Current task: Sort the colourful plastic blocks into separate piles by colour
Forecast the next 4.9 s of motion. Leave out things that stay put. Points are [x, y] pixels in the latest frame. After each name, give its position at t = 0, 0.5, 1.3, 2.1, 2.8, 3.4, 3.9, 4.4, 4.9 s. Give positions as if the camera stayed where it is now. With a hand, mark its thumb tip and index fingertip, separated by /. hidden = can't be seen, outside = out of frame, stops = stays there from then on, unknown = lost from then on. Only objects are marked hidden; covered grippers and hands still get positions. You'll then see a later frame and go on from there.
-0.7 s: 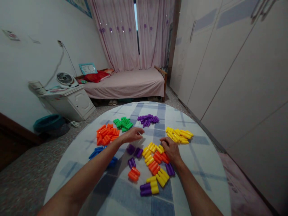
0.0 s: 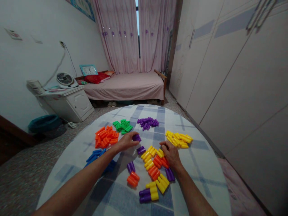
purple block: [137, 138] [147, 119] hidden hidden hidden hidden hidden hidden hidden
purple block: [141, 151] [141, 151] [142, 147] [140, 127] hidden hidden hidden hidden hidden
purple block: [131, 167] [131, 167] [131, 167] [131, 167] [132, 164] [142, 121] hidden hidden hidden
left hand: [138, 142]/[139, 135] [147, 123]/[147, 118] [140, 151]/[143, 148] [141, 130]/[142, 128] [131, 169]/[133, 163] [144, 122]/[143, 118] [135, 148]/[137, 146] [135, 151]/[138, 154] [135, 151]/[138, 154]
right hand: [164, 146]/[160, 145] [164, 146]/[160, 145] [164, 146]/[160, 145] [164, 146]/[160, 145] [163, 146]/[159, 145] [164, 146]/[160, 145] [162, 146]/[159, 146] [160, 144]/[158, 144] [160, 155]/[160, 151]

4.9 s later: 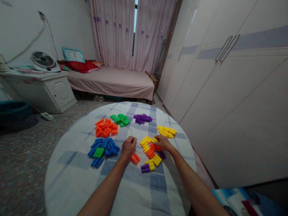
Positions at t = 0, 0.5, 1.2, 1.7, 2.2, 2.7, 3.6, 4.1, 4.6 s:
yellow block: [154, 140] [173, 137] [171, 136] hidden hidden hidden hidden hidden hidden
yellow block: [148, 139] [148, 139] [148, 139] [148, 139] [145, 138] [171, 132] hidden hidden hidden
yellow block: [144, 143] [144, 143] [144, 143] [144, 143] [144, 143] [144, 143] [140, 143] [170, 131] [170, 131]
right hand: [154, 143]/[154, 140] [173, 137]/[175, 135] [171, 137]/[174, 135] [155, 141]/[150, 135] [147, 141]/[144, 136] [171, 134]/[173, 130] [141, 147]/[141, 142] [171, 130]/[173, 127] [170, 131]/[171, 128]

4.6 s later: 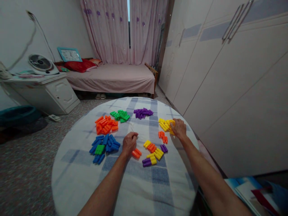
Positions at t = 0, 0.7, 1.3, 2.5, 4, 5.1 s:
yellow block: [147, 144] [143, 138] [155, 128] hidden hidden hidden
orange block: [162, 134] [162, 134] [162, 134] [162, 134] [145, 134] [145, 135]
orange block: [165, 140] [165, 140] [165, 140] [165, 140] hidden [150, 139]
left hand: [135, 137]/[138, 135] [135, 136]/[138, 135] [135, 136]/[138, 135] [135, 136]/[138, 135] [135, 136]/[138, 134] [146, 139]/[147, 133]
right hand: [171, 123]/[172, 120] [147, 139]/[144, 137] [156, 129]/[155, 128] [159, 158]/[154, 152] [149, 133]/[146, 130] [153, 131]/[150, 131]

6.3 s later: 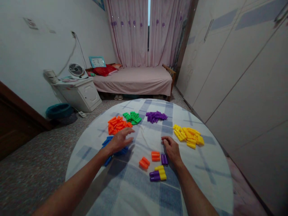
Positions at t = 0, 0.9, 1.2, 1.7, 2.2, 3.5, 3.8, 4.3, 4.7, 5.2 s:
purple block: [164, 159] [164, 159] [164, 159] [164, 159] [164, 159] [164, 159] [162, 152] [157, 147] [153, 127] hidden
purple block: [155, 176] [155, 176] [155, 176] [155, 176] [155, 176] [152, 144] [151, 143] [151, 143] [150, 142] [150, 140]
yellow block: [162, 173] [162, 173] [162, 173] [162, 173] [162, 173] [156, 141] stops
orange block: [144, 163] [117, 125] [116, 122] hidden hidden hidden hidden hidden hidden hidden
orange block: [156, 157] [156, 157] [156, 157] [155, 156] [132, 134] hidden hidden hidden hidden hidden
left hand: [132, 137]/[136, 132] [119, 128]/[120, 126] [117, 126]/[116, 125] [155, 163]/[160, 156] [133, 138]/[135, 132] [152, 147]/[153, 140] [152, 145]/[153, 139] [151, 145]/[152, 139] [150, 144]/[152, 140] [150, 143]/[152, 138]
right hand: [164, 140]/[162, 139] [164, 140]/[162, 139] [164, 140]/[161, 139] [165, 140]/[162, 139] [164, 140]/[161, 139] [163, 142]/[161, 138] [165, 155]/[161, 146] [166, 150]/[166, 147] [162, 131]/[161, 131] [154, 145]/[149, 136]

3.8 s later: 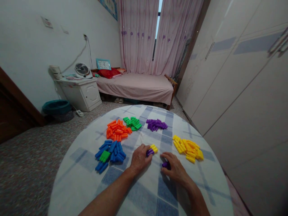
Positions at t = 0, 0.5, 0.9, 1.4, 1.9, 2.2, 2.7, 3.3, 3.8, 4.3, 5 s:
purple block: [166, 164] [159, 158] [157, 137] hidden hidden hidden hidden hidden hidden hidden hidden
purple block: [150, 152] [150, 152] [149, 151] [148, 149] [149, 149] [147, 148] [147, 148] [149, 148] [149, 149] [153, 148] [155, 132]
yellow block: [154, 148] [154, 149] [154, 148] [154, 149] [155, 149] [163, 147] [179, 143] hidden hidden hidden hidden
left hand: [150, 155]/[152, 148] [149, 154]/[151, 148] [149, 153]/[151, 149] [148, 152]/[151, 146] [149, 152]/[151, 147] [147, 150]/[149, 146] [147, 151]/[149, 146] [148, 151]/[151, 145] [148, 153]/[152, 146] [147, 149]/[149, 144] [146, 150]/[150, 147]
right hand: [164, 166]/[160, 156] [164, 161]/[164, 158] [162, 140]/[161, 140] [153, 154]/[148, 145] [155, 153]/[152, 145] [163, 149]/[162, 143] [177, 146]/[179, 141] [152, 152]/[149, 145] [151, 153]/[149, 147] [156, 150]/[155, 146] [157, 147]/[155, 143]

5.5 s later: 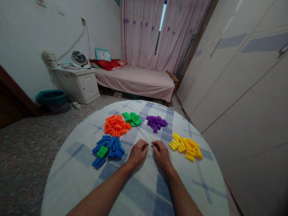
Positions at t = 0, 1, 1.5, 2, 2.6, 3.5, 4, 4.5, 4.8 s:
pile of yellow blocks: [186, 147] [186, 147] [186, 147] [185, 146] [184, 146] [171, 143] [164, 145] [158, 149] [159, 151]
right hand: [155, 147]/[151, 144] [178, 141]/[178, 134] [204, 149]/[210, 149] [196, 146]/[197, 143] [193, 146]/[195, 142] [175, 144]/[174, 140] [165, 145]/[163, 139] [158, 146]/[156, 140] [183, 141]/[184, 136]

